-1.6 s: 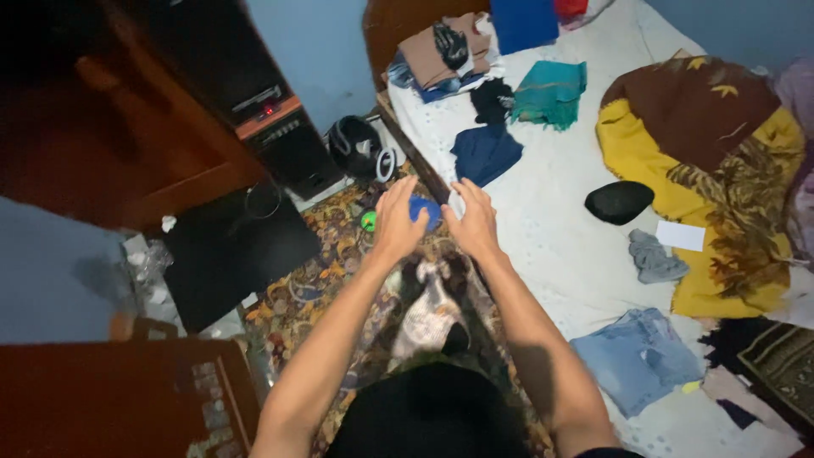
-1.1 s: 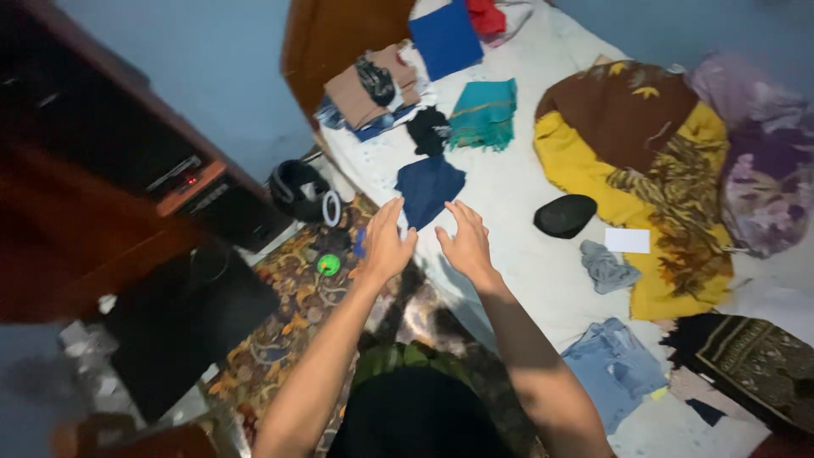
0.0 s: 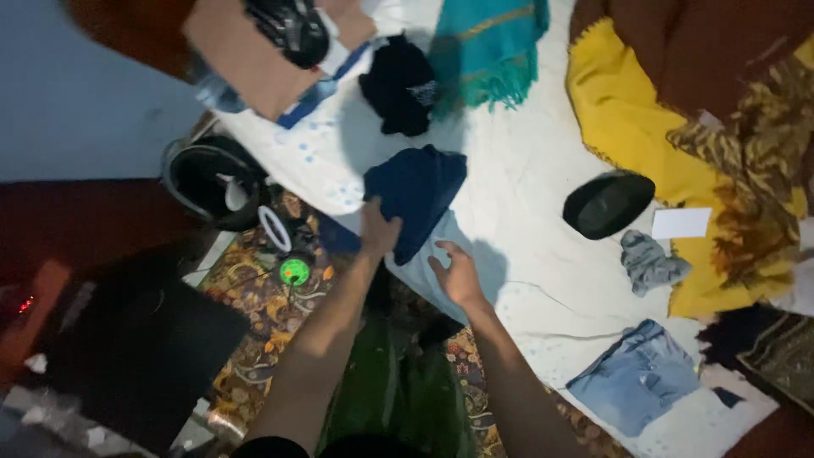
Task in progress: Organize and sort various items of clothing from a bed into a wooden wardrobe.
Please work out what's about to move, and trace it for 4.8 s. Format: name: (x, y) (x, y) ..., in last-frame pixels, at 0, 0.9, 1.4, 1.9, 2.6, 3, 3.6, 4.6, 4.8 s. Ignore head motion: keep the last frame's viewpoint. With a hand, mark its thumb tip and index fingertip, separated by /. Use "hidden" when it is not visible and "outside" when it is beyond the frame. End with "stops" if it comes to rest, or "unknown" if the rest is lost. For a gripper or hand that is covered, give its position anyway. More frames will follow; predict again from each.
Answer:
navy blue sports jersey: (415, 197) (577, 256) (798, 408) (762, 429) (748, 408) (704, 385) outside outside outside
left hand: (399, 219)/(380, 198) (626, 285)/(591, 276) outside (668, 332)/(673, 332) (798, 412)/outside (733, 344)/(757, 333) outside outside outside/(799, 407)
right hand: (429, 258)/(437, 242) (568, 264)/(562, 254) outside outside outside outside outside outside outside

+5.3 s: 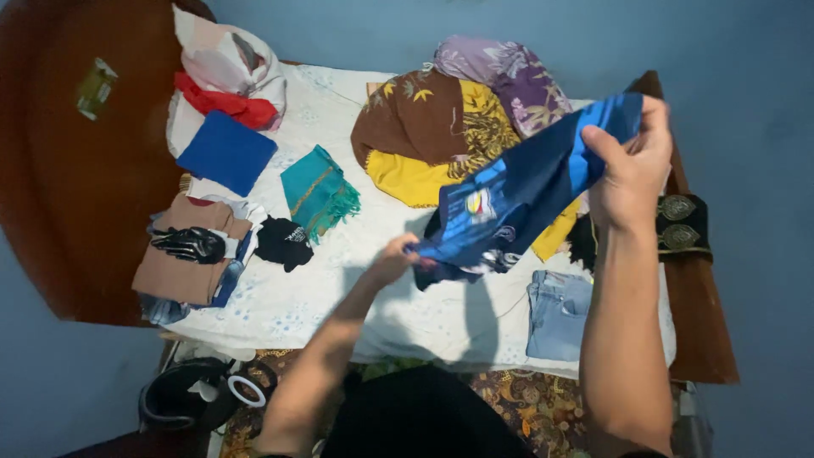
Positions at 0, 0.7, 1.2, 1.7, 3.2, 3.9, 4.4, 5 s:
navy blue sports jersey: (515, 197) (450, 230) (464, 221) (460, 228) (422, 254) (428, 234) (419, 252) (438, 242)
left hand: (421, 260)/(424, 253) (430, 212)/(438, 214) (426, 205)/(423, 198) (430, 204)/(420, 196) (414, 187)/(403, 184) (397, 170)/(394, 187) (405, 186)/(403, 200) (396, 195)/(401, 190)
right hand: (586, 131)/(609, 114) (480, 189)/(475, 176) (495, 180)/(490, 169) (515, 182)/(507, 171) (440, 225)/(453, 222) (460, 197)/(467, 189) (445, 206)/(435, 209) (460, 201)/(447, 211)

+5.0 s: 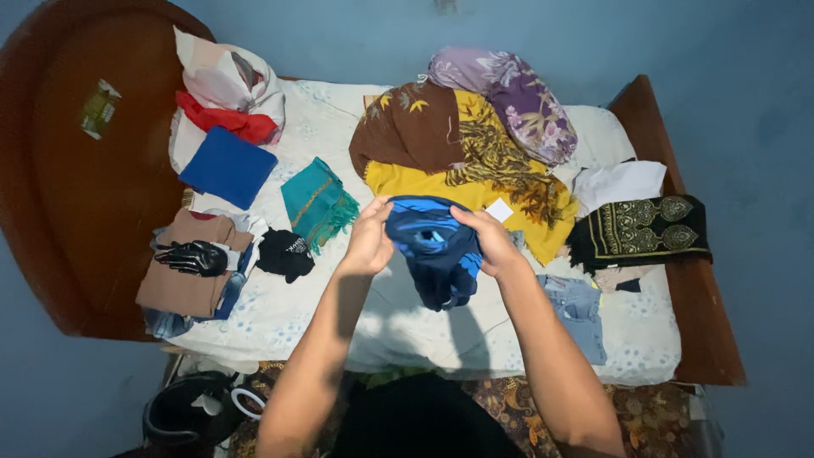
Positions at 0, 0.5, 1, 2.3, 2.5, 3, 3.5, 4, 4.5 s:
navy blue sports jersey: (435, 248) (435, 265) (402, 261) (431, 265) (435, 269) (466, 260) (451, 240) (448, 236) (442, 271)
left hand: (393, 202)/(398, 197) (434, 241)/(436, 222) (301, 174)/(315, 183) (447, 234)/(441, 232) (419, 262)/(418, 256) (385, 264)/(388, 247) (390, 208)/(381, 203) (419, 168)/(406, 184) (462, 211)/(449, 191)
right hand: (455, 207)/(443, 217) (455, 202)/(446, 218) (483, 225)/(479, 217) (472, 228)/(479, 225) (484, 209)/(488, 209) (518, 197)/(519, 194) (550, 192)/(548, 185) (520, 176)/(523, 178) (463, 211)/(461, 173)

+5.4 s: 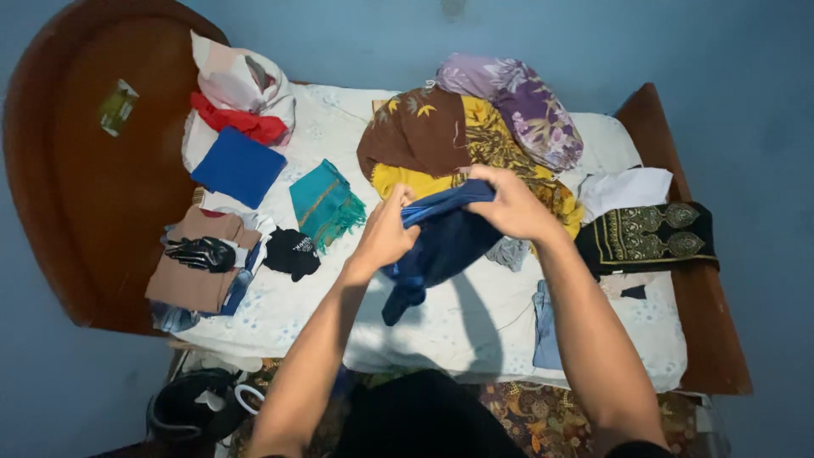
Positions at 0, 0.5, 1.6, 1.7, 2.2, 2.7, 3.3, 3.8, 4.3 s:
navy blue sports jersey: (439, 242) (489, 241) (476, 240) (468, 242) (389, 258) (302, 282) outside outside outside
left hand: (411, 225)/(411, 196) (442, 238)/(447, 234) (438, 238)/(431, 233) (416, 232)/(413, 229) (384, 205)/(374, 184) (208, 279)/(201, 274) outside outside unknown
right hand: (467, 210)/(464, 193) (512, 194)/(511, 186) (510, 191)/(519, 186) (508, 188)/(517, 180) (392, 195)/(392, 188) (289, 255)/(291, 245) outside outside unknown

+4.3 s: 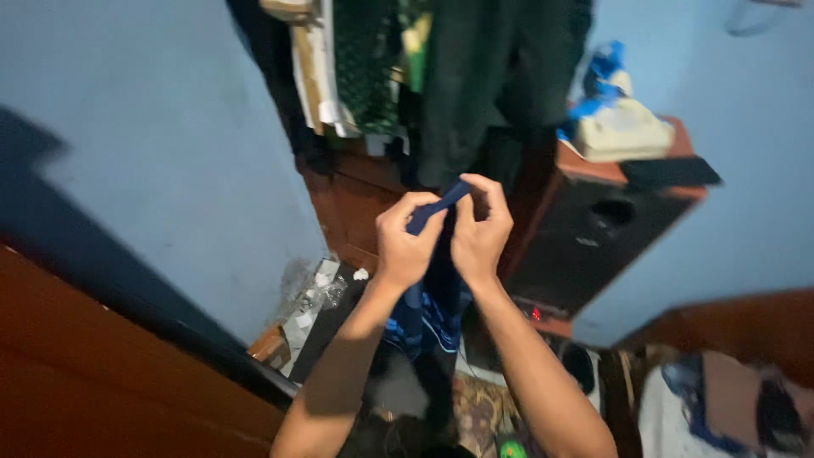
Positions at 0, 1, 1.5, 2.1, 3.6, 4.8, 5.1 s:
navy blue sports jersey: (432, 293) (356, 156) (332, 93) (348, 49) outside hidden hidden
left hand: (441, 210)/(437, 201) (335, 44)/(331, 33) outside outside outside (589, 392)/(630, 386) (619, 438)/(659, 435)
right hand: (457, 192)/(458, 181) (344, 35)/(349, 26) outside outside outside (634, 452)/outside outside

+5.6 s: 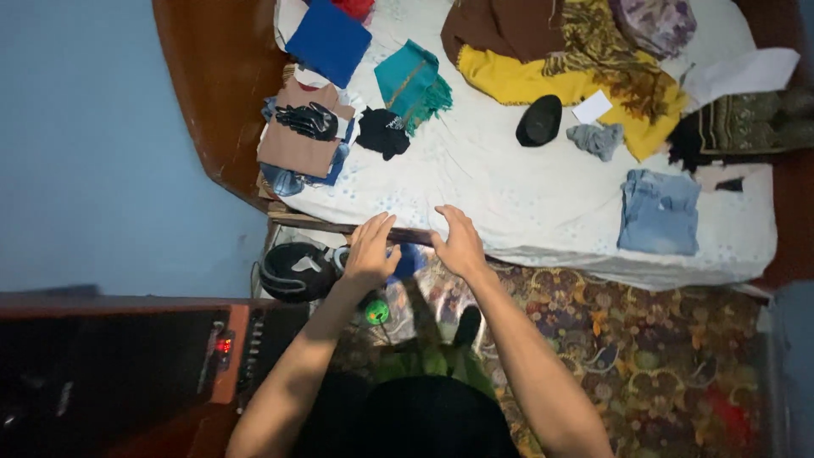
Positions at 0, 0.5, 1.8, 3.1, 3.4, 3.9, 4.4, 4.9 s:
small black garment with white print: (383, 132) (383, 132) (372, 129) (271, 149) (274, 144) (274, 144) hidden hidden
left hand: (397, 248)/(390, 215) (423, 205)/(411, 178) (298, 157)/(283, 180) (293, 188)/(281, 195) (305, 143)/(282, 132) (416, 124)/(405, 96) (517, 164)/(521, 142) (552, 196)/(557, 181)
right hand: (432, 234)/(438, 207) (449, 182)/(449, 160) (373, 149)/(373, 127) (291, 162)/(285, 135) (306, 142)/(305, 112) (429, 112)/(441, 84) (580, 190)/(597, 190) (631, 232)/(631, 250)

